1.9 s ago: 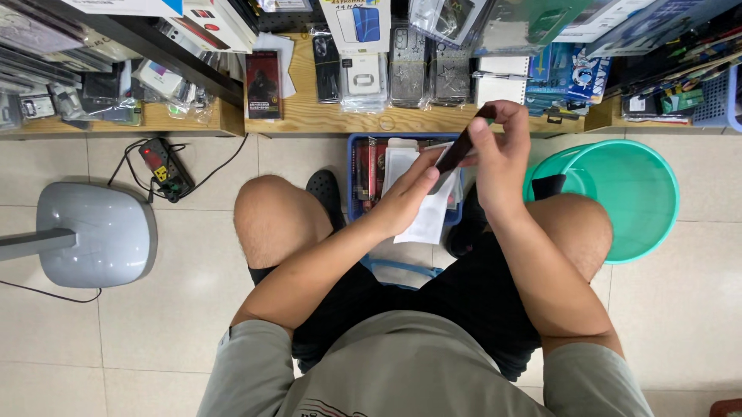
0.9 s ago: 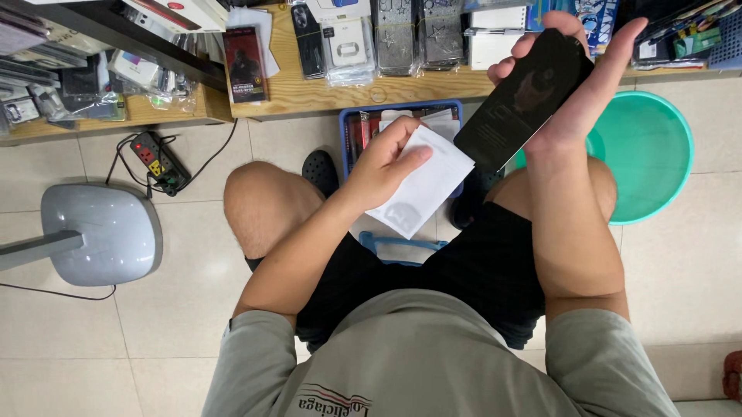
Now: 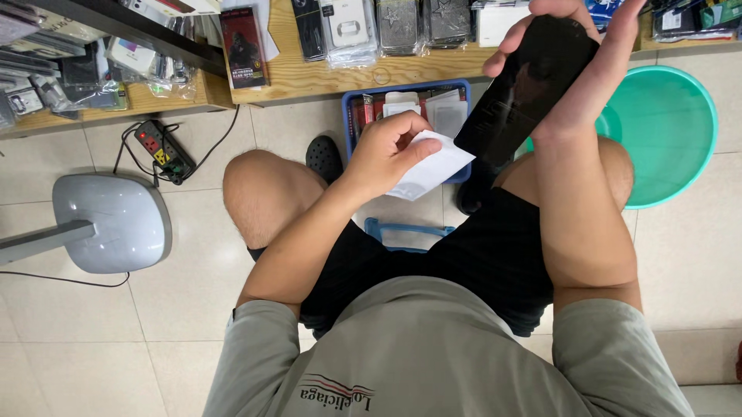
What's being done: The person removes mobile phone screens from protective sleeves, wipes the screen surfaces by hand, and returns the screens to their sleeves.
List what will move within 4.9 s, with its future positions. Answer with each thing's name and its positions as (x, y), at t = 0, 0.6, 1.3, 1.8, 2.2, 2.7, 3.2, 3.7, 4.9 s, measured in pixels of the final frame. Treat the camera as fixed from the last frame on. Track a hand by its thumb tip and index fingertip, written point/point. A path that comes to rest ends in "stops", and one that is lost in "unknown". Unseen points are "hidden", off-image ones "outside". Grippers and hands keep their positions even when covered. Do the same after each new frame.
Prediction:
black glass phone screen: (526, 90) (516, 95) (504, 115) (489, 140) (491, 118) (515, 95) (506, 102) (498, 102) (487, 85)
white paper sleeve: (429, 166) (425, 182) (411, 158) (408, 155) (410, 154) (426, 176) (428, 175) (429, 168) (430, 163)
left hand: (437, 144)/(428, 143) (434, 146)/(440, 145) (415, 123)/(419, 122) (414, 131)/(411, 115) (411, 116)/(412, 117) (435, 146)/(441, 145) (436, 151)/(443, 148) (437, 156)/(438, 153) (441, 139)/(436, 141)
right hand: (632, 5)/(532, 16) (617, 6)/(516, 25) (494, 77)/(474, 74) (461, 113)/(435, 107) (533, 40)/(467, 48) (605, 5)/(512, 29) (584, 10)/(495, 43) (578, 13)/(491, 46) outside/(484, 19)

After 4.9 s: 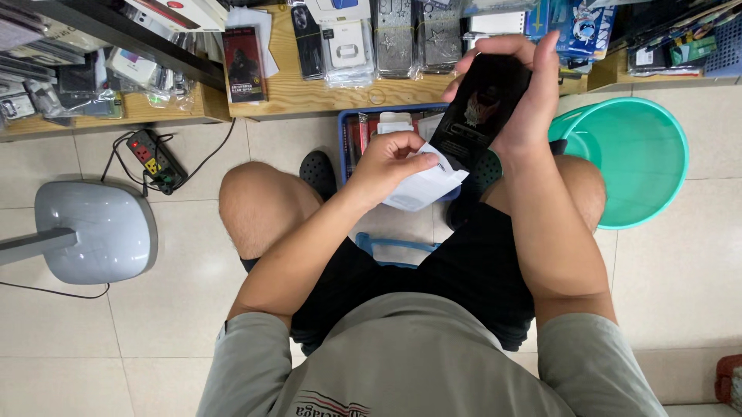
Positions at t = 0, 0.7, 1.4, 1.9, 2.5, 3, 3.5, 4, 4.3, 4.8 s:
black glass phone screen: (481, 111) (486, 108) (494, 106) (514, 103) (505, 110) (506, 107) (504, 111) (493, 116) (488, 116) (433, 119)
white paper sleeve: (425, 182) (441, 173) (470, 171) (460, 167) (443, 150) (420, 156) (411, 156) (405, 152) (396, 155) (360, 176)
left hand: (436, 159)/(431, 161) (435, 157)/(431, 159) (430, 153)/(425, 158) (428, 153)/(430, 149) (431, 157)/(426, 153) (424, 150)/(420, 149) (427, 153)/(426, 146) (425, 150)/(423, 152) (426, 152)/(425, 149) (412, 135)/(413, 139)
right hand: (553, 36)/(479, 53) (569, 33)/(497, 41) (590, 56)/(525, 51) (632, 87)/(564, 51) (621, 108)/(559, 63) (615, 117)/(564, 64) (624, 121)/(570, 67) (611, 108)/(542, 67) (595, 84)/(520, 63) (462, 95)/(439, 93)

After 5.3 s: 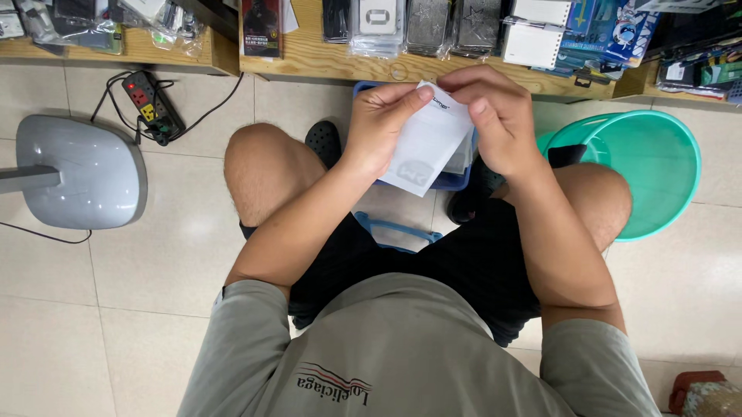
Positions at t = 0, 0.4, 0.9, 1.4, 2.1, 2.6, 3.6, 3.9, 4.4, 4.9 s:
white paper sleeve: (427, 138) (444, 127) (423, 114) (403, 145) (416, 140) stops
white paper sleeve: hidden hidden hidden (462, 123) (457, 134) (465, 136) (423, 63) (426, 65) (416, 81) (401, 73)
left hand: (429, 92)/(433, 93) (446, 133)/(449, 105) (422, 75)/(420, 68) (347, 33)/(344, 75) (384, 57)/(370, 68) (403, 66)/(398, 78) (373, 21)/(473, 49) (392, 36)/(470, 62) (371, 62)/(460, 96) (354, 54)/(440, 68)
right hand: (475, 102)/(449, 105) (463, 95)/(472, 82) (426, 113)/(424, 105) (439, 116)/(444, 132) (440, 149)/(470, 146) (464, 144)/(464, 152) (426, 129)/(423, 126) (431, 133)/(427, 124) (415, 139)/(413, 148) (422, 160)/(423, 153)

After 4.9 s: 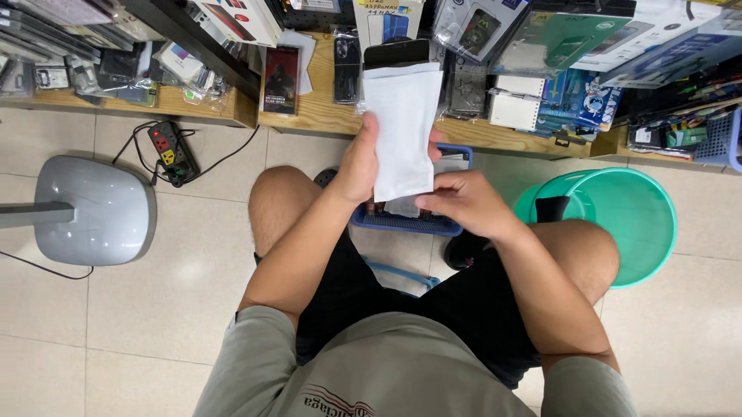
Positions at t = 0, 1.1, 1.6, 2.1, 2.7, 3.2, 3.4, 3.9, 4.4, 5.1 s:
white paper sleeve: (402, 131) (458, 195) (458, 212) (449, 168) (449, 166) (432, 157) (431, 158) (435, 165) (424, 155) (416, 154)
black glass phone screen: (397, 56) (489, 135) (514, 150) (498, 161) (464, 165) (443, 156) (439, 158) (441, 161) (429, 151) (424, 151)
left hand: (365, 115)/(434, 128) (444, 172)/(482, 187) (453, 194)/(485, 196) (436, 159)/(461, 161) (457, 150)/(480, 152) (417, 147)/(464, 146) (412, 148)/(461, 147) (418, 155)/(437, 136) (401, 145)/(437, 139) (394, 145)/(445, 142)
right hand: (420, 204)/(420, 197) (522, 133)/(509, 126) (542, 128)/(545, 130) (545, 124)/(548, 125) (499, 116)/(490, 119) (474, 172)/(493, 105) (475, 185)/(495, 114) (450, 184)/(462, 104) (437, 198)/(439, 124) (450, 220)/(467, 155)

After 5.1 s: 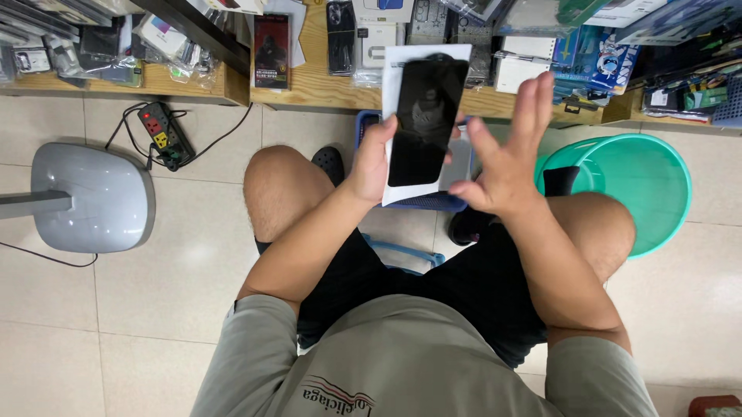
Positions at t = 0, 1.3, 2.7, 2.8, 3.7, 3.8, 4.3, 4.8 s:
white paper sleeve: (419, 125) (438, 148) (412, 119) (411, 117) (392, 107) (404, 113) (435, 142) (438, 141)
black glass phone screen: (427, 122) (444, 143) (425, 119) (422, 118) (398, 106) (409, 113) (441, 142) (447, 141)
left hand: (394, 117)/(450, 111) (421, 131)/(451, 119) (404, 110)/(424, 78) (399, 107)/(423, 84) (359, 91)/(425, 87) (370, 98)/(437, 99) (416, 127)/(456, 124) (422, 128)/(440, 104)
right hand: (456, 195)/(474, 124) (440, 178)/(439, 99) (415, 203)/(411, 131) (412, 206)/(408, 136) (427, 203)/(429, 143) (415, 213)/(413, 158) (461, 162)/(478, 81) (459, 148)/(490, 71)

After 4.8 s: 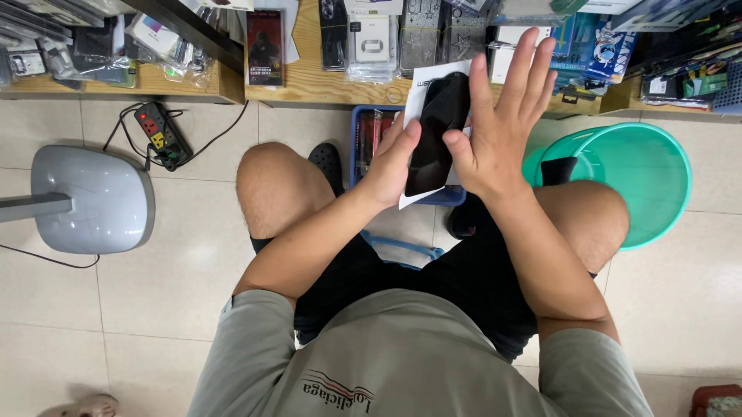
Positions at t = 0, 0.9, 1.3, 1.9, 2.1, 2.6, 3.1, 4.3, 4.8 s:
white paper sleeve: (430, 134) (396, 99) (402, 106) (402, 107) (402, 106) (402, 107) (401, 106) (401, 107) (441, 146)
black glass phone screen: (438, 133) (528, 109) (532, 128) (527, 124) (523, 122) (506, 111) (482, 122) (468, 126) (470, 114)
left hand: (413, 121)/(432, 96) (400, 99)/(399, 69) (405, 105)/(409, 79) (402, 103)/(410, 80) (401, 102)/(409, 80) (402, 101)/(408, 77) (398, 96)/(410, 81) (404, 89)/(410, 72) (453, 135)/(457, 101)
right hand: (449, 140)/(479, 61) (597, 74)/(563, 17) (598, 99)/(545, 63) (585, 84)/(548, 49) (581, 84)/(538, 50) (562, 81)/(524, 35) (533, 88)/(495, 51) (516, 89)/(474, 56) (462, 103)/(503, 58)

